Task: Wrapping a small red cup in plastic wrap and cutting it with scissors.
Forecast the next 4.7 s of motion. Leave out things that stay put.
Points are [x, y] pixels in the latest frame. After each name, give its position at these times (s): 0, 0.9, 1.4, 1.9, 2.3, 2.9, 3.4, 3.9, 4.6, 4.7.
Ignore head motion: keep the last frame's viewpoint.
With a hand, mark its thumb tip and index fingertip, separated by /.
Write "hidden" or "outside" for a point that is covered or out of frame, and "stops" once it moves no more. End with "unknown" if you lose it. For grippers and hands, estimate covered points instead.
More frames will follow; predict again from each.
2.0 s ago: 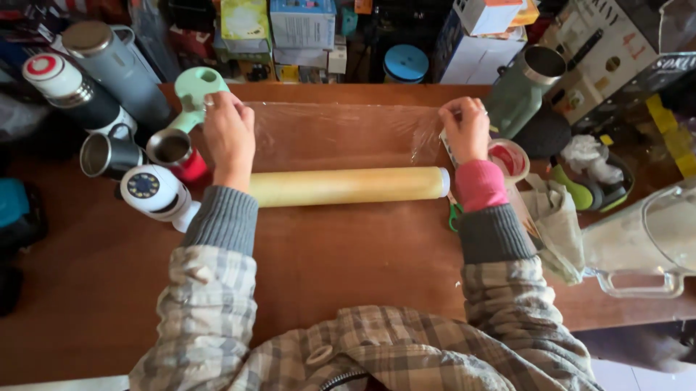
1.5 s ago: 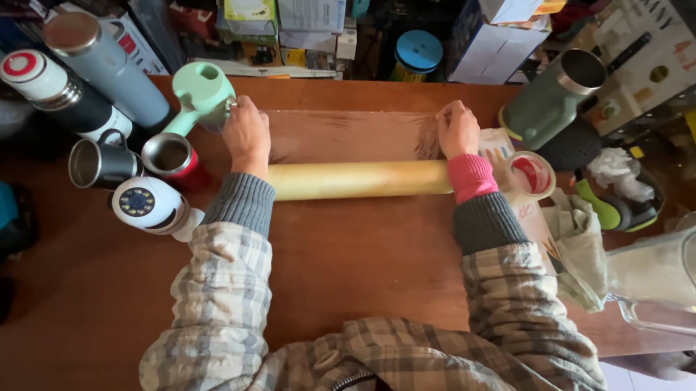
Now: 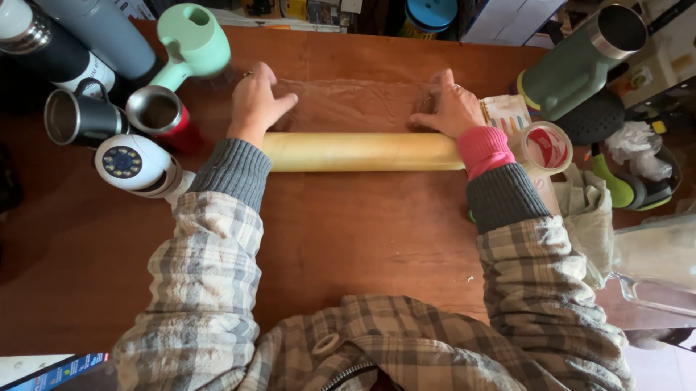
yellowish roll of plastic wrap: [359, 152] [359, 152] [359, 152] [359, 152] [359, 152] [353, 164] [351, 184] [348, 192] [349, 206] [348, 207]
clear sheet of plastic wrap: [355, 105] [344, 103] [344, 103] [344, 103] [344, 103] [344, 103] [337, 122] [332, 126] [335, 132] [332, 132]
left hand: [289, 96]/[270, 82] [322, 129]/[281, 88] [321, 126]/[283, 87] [316, 131]/[282, 91] [351, 180]/[347, 144] [364, 156]/[366, 146] [358, 209]/[355, 171] [360, 216]/[355, 175] [371, 226]/[374, 194] [371, 229]/[369, 192]
right hand: [414, 120]/[439, 83] [397, 132]/[413, 100] [392, 125]/[414, 100] [334, 137]/[333, 108] [339, 139]/[334, 110] [334, 139]/[334, 106] [336, 146]/[333, 109] stops

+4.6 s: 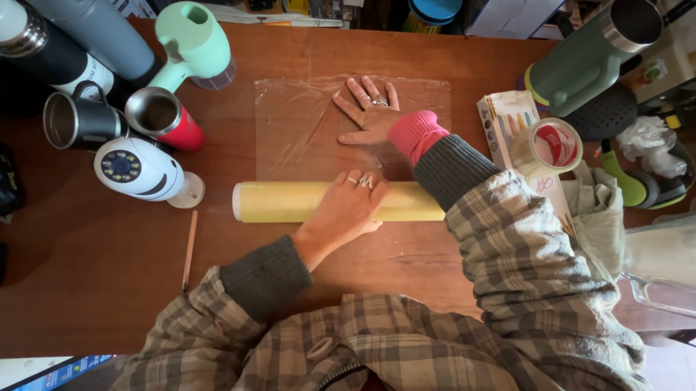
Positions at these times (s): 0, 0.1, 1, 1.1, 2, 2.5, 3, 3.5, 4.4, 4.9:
yellowish roll of plastic wrap: [352, 201] [351, 202] [350, 206] [350, 206] [350, 206] [349, 188] [357, 192] [338, 208] stops
clear sheet of plastic wrap: [335, 129] [332, 129] [318, 126] stops
small red cup with steel rim: [165, 119] [165, 119] [165, 119] [165, 119] [165, 119] [160, 91] [157, 74] [338, 108] [357, 120] [361, 133]
left hand: [375, 219]/[379, 186] [375, 222]/[374, 184] [406, 198]/[454, 147] [427, 164]/[491, 160] [396, 154]/[417, 149] [172, 77]/[150, 69] [184, 67]/[180, 71] [323, 108]/[330, 81] [327, 114]/[323, 89] [350, 198]/[333, 195]
right hand: [339, 140]/[337, 97] [338, 139]/[336, 96] [334, 130]/[333, 78] [327, 115]/[326, 64] [312, 76]/[309, 58] [347, 196]/[336, 167] [349, 202]/[341, 173] [360, 198]/[361, 152] [356, 103]/[352, 108] [348, 119]/[371, 101]

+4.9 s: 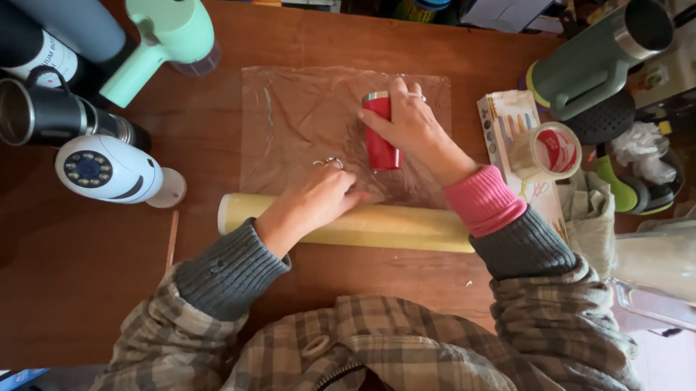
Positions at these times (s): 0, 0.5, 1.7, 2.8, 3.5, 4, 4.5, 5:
small red cup with steel rim: [381, 133] [364, 145] [368, 149] [365, 147] [364, 147] [368, 149] [363, 148] [361, 146]
left hand: [365, 200]/[346, 195] [349, 191]/[341, 188] [358, 186]/[378, 152] [362, 189]/[377, 158] [365, 192]/[377, 156] [363, 198]/[376, 166] [358, 192]/[362, 167] [345, 190]/[372, 165]
right hand: [365, 115]/[389, 95] [349, 110]/[368, 109] [363, 111]/[368, 112] [388, 83]/[385, 81] [387, 85]/[384, 74] [390, 90]/[384, 83] [387, 95]/[385, 86] [385, 97]/[381, 88]

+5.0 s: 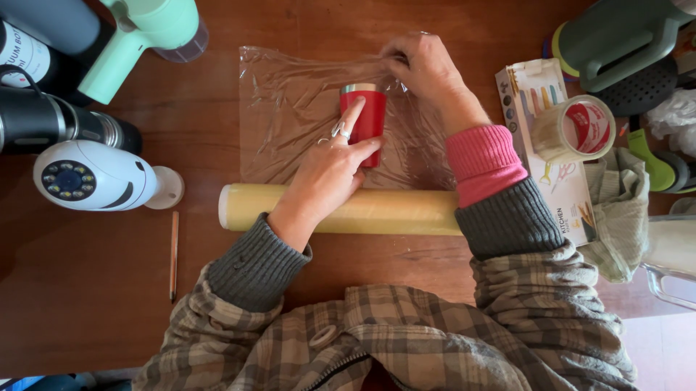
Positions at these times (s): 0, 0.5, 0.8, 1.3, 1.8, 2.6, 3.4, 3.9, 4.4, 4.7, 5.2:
small red cup with steel rim: [363, 124] [369, 128] [370, 127] [373, 123] stops
left hand: [347, 172]/[375, 144] [364, 179]/[377, 149] [371, 175]/[385, 147] [376, 170]/[388, 143] [380, 174]/[381, 143] [377, 171]/[366, 142] [376, 173]/[365, 141] stops
right hand: [389, 67]/[385, 56] [386, 53]/[384, 50] [386, 57]/[385, 49] [388, 100]/[380, 92] [382, 118]/[377, 106] [400, 136]/[404, 96] [401, 181]/[413, 165] [382, 102]/[389, 62] [377, 147]/[379, 78] [403, 138]/[386, 121] [382, 149]/[379, 138]

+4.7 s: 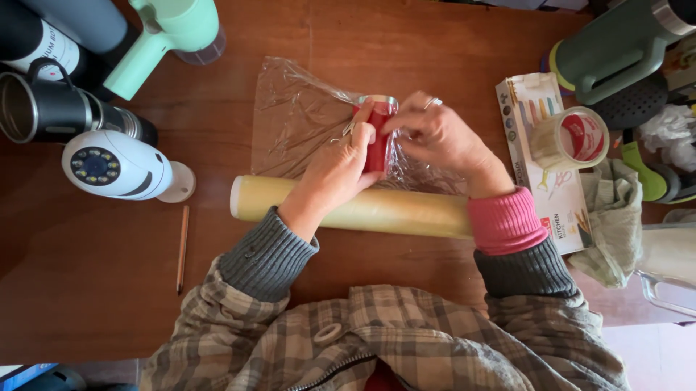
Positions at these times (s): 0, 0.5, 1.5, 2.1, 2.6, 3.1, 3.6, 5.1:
clear sheet of plastic wrap: [329, 128] [329, 129] [330, 129] [332, 128] [331, 128] [334, 131] [343, 126] [353, 122]
left hand: [379, 179]/[369, 142] [377, 178]/[368, 142] [376, 168]/[371, 125] [371, 168]/[369, 141] [374, 165]/[375, 140] [384, 182]/[381, 129] [379, 185]/[382, 123] [374, 180]/[382, 126]
right hand: [402, 144]/[386, 128] [382, 154]/[379, 144] [379, 170]/[377, 132] [389, 135]/[397, 115] [386, 135]/[398, 109] [376, 163]/[401, 143] [395, 157]/[402, 149] [475, 64]/[472, 49]

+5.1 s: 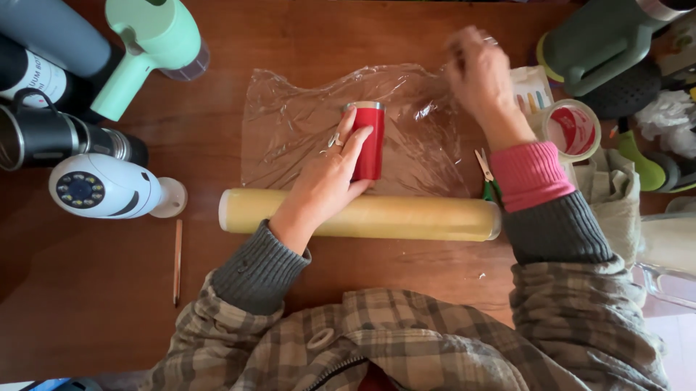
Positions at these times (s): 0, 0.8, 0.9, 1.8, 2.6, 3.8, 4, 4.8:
yellowish roll of plastic wrap: [359, 216] [359, 216] [359, 216] [359, 216] [359, 216] [349, 244] [347, 248] [336, 245]
clear sheet of plastic wrap: [326, 130] [305, 132] [310, 117] [310, 117] [310, 117] [340, 157] [334, 162] [324, 158]
small red cup with steel rim: [367, 140] [369, 138] [367, 138] [408, 39] [439, 5] [419, 24] stops
left hand: [362, 183]/[364, 129] [367, 188]/[364, 130] [369, 184]/[362, 129] [378, 182]/[359, 119] [382, 177]/[359, 162] [332, 272]/[323, 225] [333, 274]/[319, 227] [283, 177]/[263, 173]
right hand: [457, 60]/[452, 45] [369, 73]/[347, 71] [344, 73]/[326, 75] [429, 41]/[431, 31] [452, 12]/outside [421, 269]/[402, 215] [424, 271]/[397, 217] [328, 236]/[311, 198]

